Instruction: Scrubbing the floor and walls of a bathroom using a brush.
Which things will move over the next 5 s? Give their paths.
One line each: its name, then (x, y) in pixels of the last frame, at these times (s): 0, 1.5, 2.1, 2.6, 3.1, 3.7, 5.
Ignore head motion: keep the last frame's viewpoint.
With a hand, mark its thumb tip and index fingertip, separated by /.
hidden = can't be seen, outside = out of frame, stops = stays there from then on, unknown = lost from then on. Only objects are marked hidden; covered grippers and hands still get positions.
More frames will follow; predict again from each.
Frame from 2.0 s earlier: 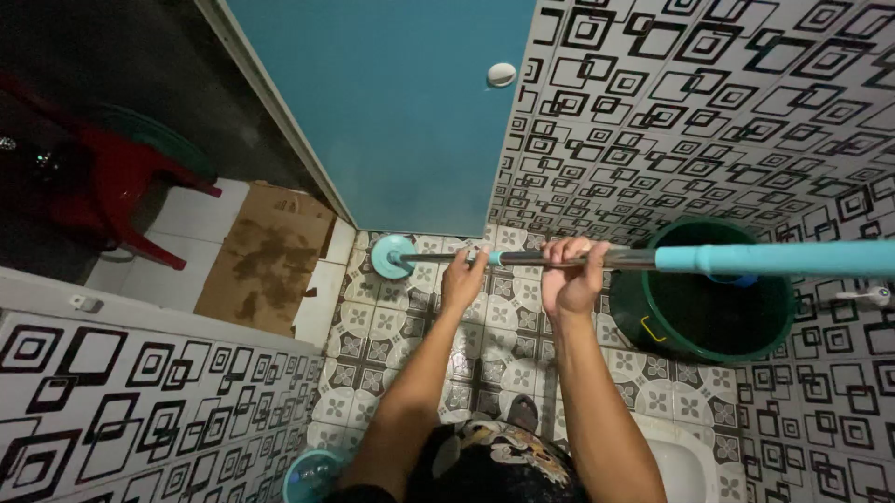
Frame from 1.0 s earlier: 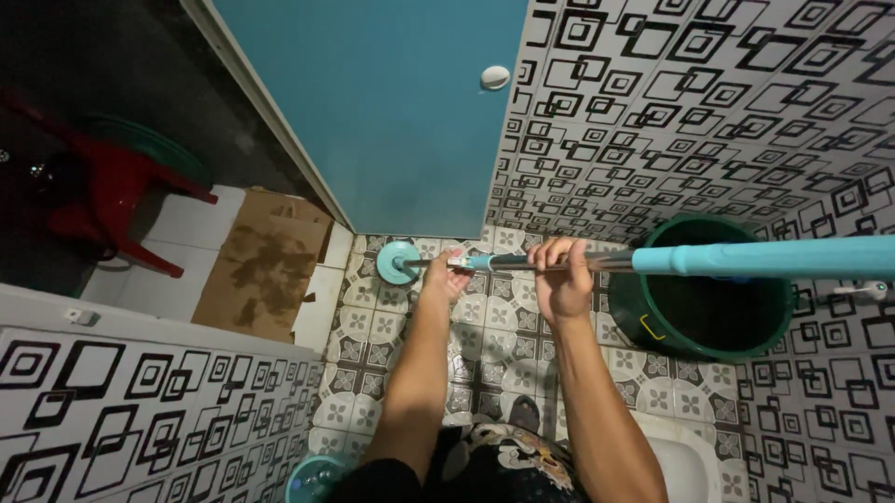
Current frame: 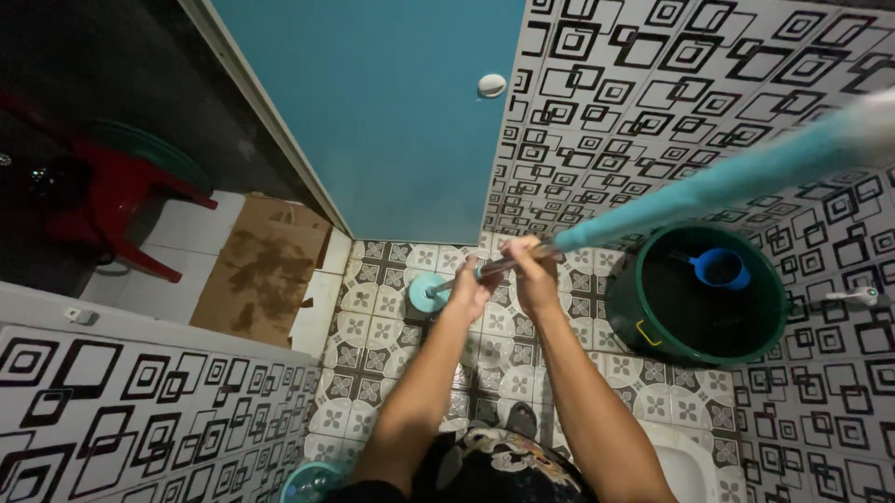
teal spin mop with metal handle: (501, 265) (485, 247) (484, 272) (480, 274) (478, 282) (513, 277) (514, 293)
left hand: (473, 254)/(481, 257) (488, 253)/(494, 242) (501, 278)/(491, 270) (495, 274)/(488, 268) (496, 285)/(489, 278) (520, 288)/(525, 273) (513, 304)/(515, 296)
right hand: (515, 246)/(513, 249) (486, 243)/(492, 227) (490, 281)/(499, 280) (480, 276)/(488, 278) (481, 286)/(489, 289) (536, 275)/(542, 286) (536, 290)/(541, 299)

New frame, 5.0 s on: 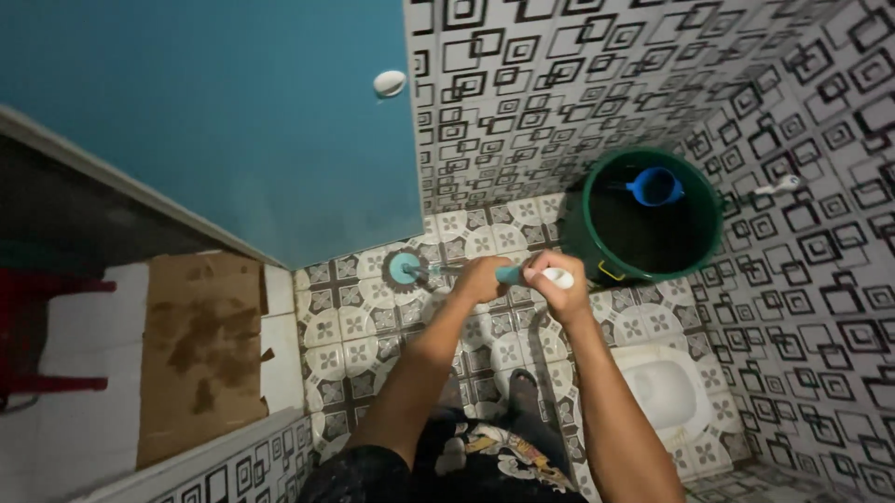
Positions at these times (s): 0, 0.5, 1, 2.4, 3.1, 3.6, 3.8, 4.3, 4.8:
teal spin mop with metal handle: (505, 275) (513, 271) (494, 274) (518, 275) (553, 283) (539, 281) (523, 275) (475, 265) (491, 276)
left hand: (505, 284)/(506, 275) (526, 283)/(523, 270) (496, 281)/(492, 276) (519, 282)/(517, 277) (549, 292)/(551, 286) (544, 292)/(538, 285) (527, 286)/(523, 279) (478, 269)/(474, 264) (499, 285)/(505, 267)
right hand: (529, 273)/(535, 281) (529, 289)/(532, 292) (533, 281)/(527, 282) (553, 292)/(551, 295) (592, 305)/(591, 310) (553, 309)/(561, 308) (546, 301)/(550, 299) (507, 274)/(506, 278) (510, 286)/(515, 293)

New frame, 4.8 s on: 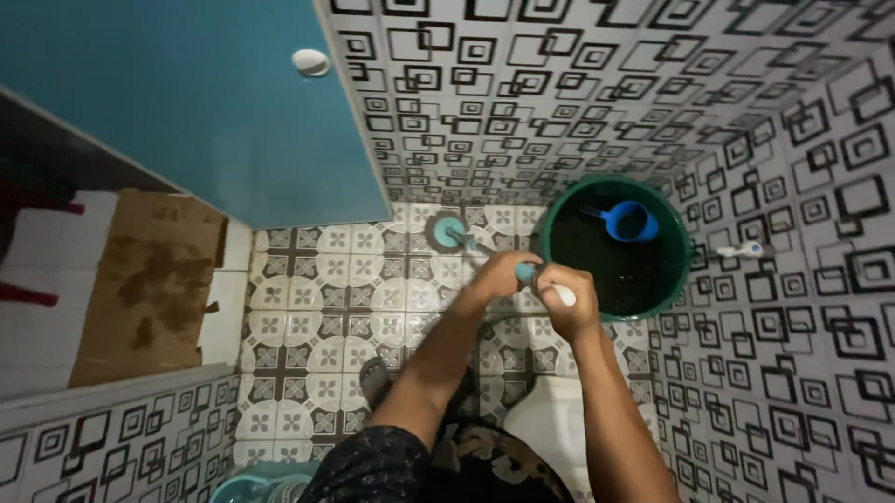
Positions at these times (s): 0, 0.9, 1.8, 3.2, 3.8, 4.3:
teal spin mop with metal handle: (523, 271) (501, 285) (531, 283) (456, 317) (476, 317) (443, 317)
left hand: (530, 280)/(539, 262) (510, 290)/(506, 280) (530, 285)/(537, 276) (472, 314)/(467, 297) (498, 316)/(493, 307) (464, 310)/(457, 297)
right hand: (542, 286)/(546, 293) (534, 310)/(535, 314) (549, 301)/(554, 310) (461, 341)/(470, 347) (468, 348)/(476, 350) (450, 341)/(455, 344)

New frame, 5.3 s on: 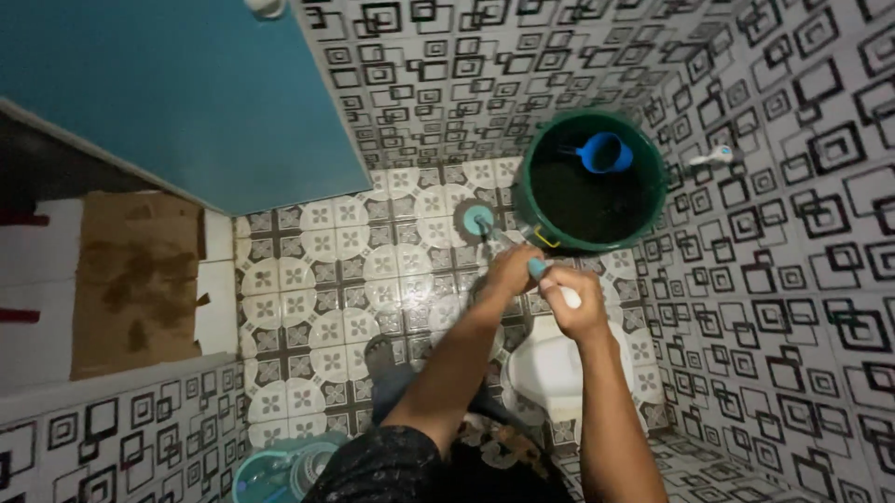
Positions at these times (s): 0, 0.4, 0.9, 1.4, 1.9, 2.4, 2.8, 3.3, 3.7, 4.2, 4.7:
teal spin mop with metal handle: (536, 267) (512, 273) (509, 274) (507, 275) (489, 275) (496, 273) (516, 275) (477, 278) (456, 274) (505, 258) (466, 264)
left hand: (538, 265)/(539, 259) (511, 278)/(511, 272) (502, 284)/(505, 272) (518, 278)/(508, 269) (487, 286)/(481, 275) (492, 277)/(497, 268) (524, 282)/(527, 269) (486, 283)/(476, 274) (461, 279)/(464, 264) (513, 269)/(519, 257) (475, 270)/(477, 258)
right hand: (545, 282)/(549, 292) (540, 296)/(539, 297) (548, 281)/(544, 296) (523, 306)/(530, 308) (529, 287)/(527, 293) (537, 281)/(538, 291) (529, 296)/(535, 303) (519, 292)/(518, 301) (484, 283)/(491, 294) (518, 264)/(523, 278) (476, 281)/(481, 287)

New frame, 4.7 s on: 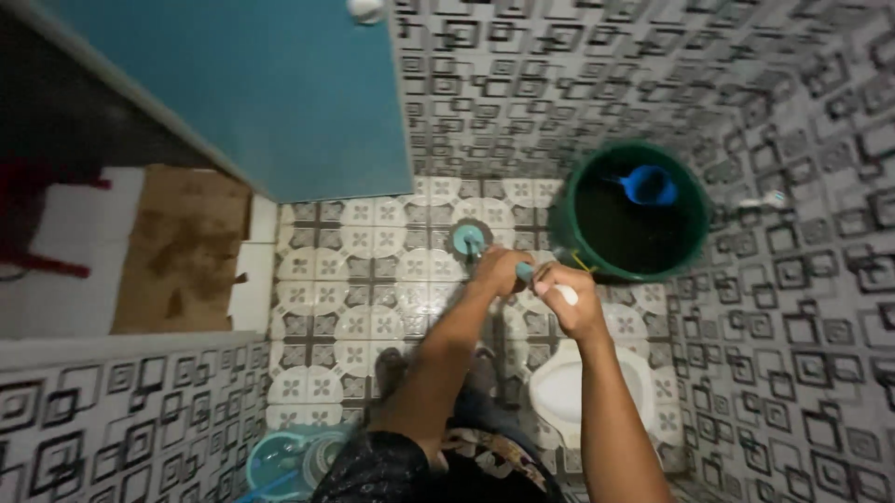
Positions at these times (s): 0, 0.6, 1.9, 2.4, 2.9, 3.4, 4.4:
teal spin mop with metal handle: (523, 271) (451, 259) (495, 255) (541, 248) (574, 214) (629, 227) (655, 304)
left hand: (525, 280)/(529, 268) (452, 265)/(456, 254) (486, 260)/(494, 250) (531, 255)/(537, 244) (565, 227)/(570, 213) (620, 229)/(623, 221) (625, 303)/(654, 294)
right hand: (540, 288)/(543, 294) (469, 275)/(474, 284) (524, 255)/(522, 271) (574, 252)/(572, 268) (600, 215)/(605, 230) (650, 241)/(648, 251) (682, 330)/(670, 335)

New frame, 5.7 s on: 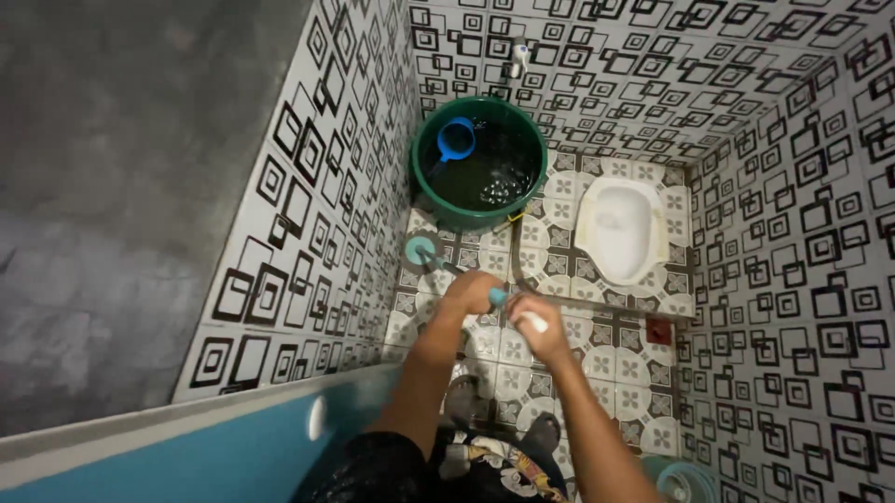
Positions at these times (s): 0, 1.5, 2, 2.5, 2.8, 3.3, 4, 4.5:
teal spin mop with metal handle: (496, 296) (490, 300) (571, 325) (552, 334) (532, 349) (609, 396) (586, 417) (667, 448)
left hand: (495, 302)/(496, 296) (478, 307)/(486, 301) (560, 330)/(572, 327) (544, 341)/(549, 333) (523, 354)/(533, 345) (600, 399)/(602, 387) (569, 415)/(571, 403) (642, 438)/(648, 424)
right hand: (516, 319)/(515, 322) (508, 323)/(508, 325) (592, 342)/(589, 353) (582, 357)/(579, 364) (568, 376)/(564, 382) (644, 435)/(641, 440) (628, 462)/(626, 467) (725, 496)/(716, 502)

